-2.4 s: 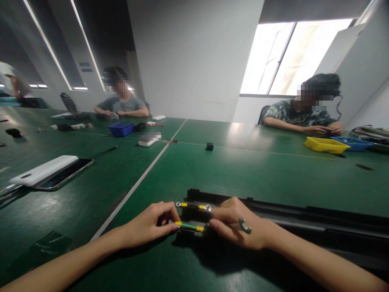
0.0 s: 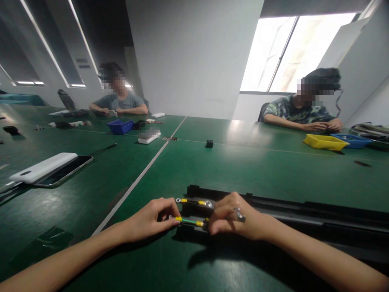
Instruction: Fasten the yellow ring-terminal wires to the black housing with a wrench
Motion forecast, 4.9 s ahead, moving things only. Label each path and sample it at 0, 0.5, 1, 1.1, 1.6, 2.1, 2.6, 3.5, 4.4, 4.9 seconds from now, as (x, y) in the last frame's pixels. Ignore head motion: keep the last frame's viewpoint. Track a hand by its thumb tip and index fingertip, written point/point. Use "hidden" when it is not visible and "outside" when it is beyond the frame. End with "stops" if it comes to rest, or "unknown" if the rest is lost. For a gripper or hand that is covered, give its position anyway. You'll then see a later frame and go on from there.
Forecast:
small silver wrench: (228, 217) (228, 217) (234, 221) (237, 220) (228, 212) (225, 212) (227, 222) (206, 211) (211, 211) (216, 216)
right hand: (210, 235)/(216, 235) (208, 230)/(211, 235) (222, 228)/(216, 229) (226, 231)/(222, 228) (237, 214)/(225, 213) (223, 216)/(220, 213) (228, 225)/(226, 226) (205, 217)/(200, 207) (214, 215)/(216, 213) (214, 215)/(225, 223)

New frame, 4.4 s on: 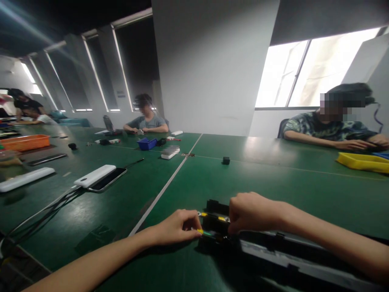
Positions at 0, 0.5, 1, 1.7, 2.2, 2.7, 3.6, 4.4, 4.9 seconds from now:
small silver wrench: (231, 227) (236, 232) (252, 239) (245, 237) (242, 239) (239, 240) (243, 230) (246, 241) (245, 237)
right hand: (234, 230)/(236, 230) (234, 231)/(245, 241) (256, 240)/(258, 250) (246, 239)/(244, 238) (242, 239)/(245, 248) (241, 239)/(247, 253) (239, 231)/(241, 232) (245, 244)/(239, 241) (251, 237)/(225, 223)

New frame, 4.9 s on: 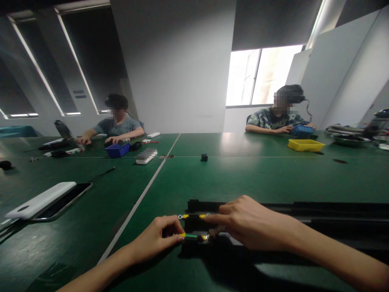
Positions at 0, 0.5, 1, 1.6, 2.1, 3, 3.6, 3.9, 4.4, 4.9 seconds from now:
small silver wrench: (224, 229) (215, 215) (221, 219) stops
right hand: (229, 227)/(205, 220) (209, 226)/(207, 224) (205, 210)/(226, 230) (203, 210)/(221, 229) (205, 212)/(225, 233) (203, 212)/(223, 233) (205, 213)/(224, 228) (203, 211)/(223, 231) (206, 210)/(228, 228) (206, 209)/(227, 230)

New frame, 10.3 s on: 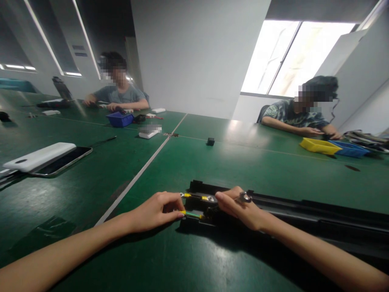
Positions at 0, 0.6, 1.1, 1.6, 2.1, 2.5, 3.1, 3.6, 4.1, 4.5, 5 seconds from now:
right hand: (215, 193)/(233, 212) (217, 194)/(234, 214) (218, 192)/(234, 212) (216, 195)/(233, 214) (219, 190)/(235, 212) (216, 190)/(233, 212) (214, 191)/(224, 209) (217, 190)/(227, 208) (216, 193)/(227, 206) (217, 192)/(227, 211) (215, 194)/(225, 211)

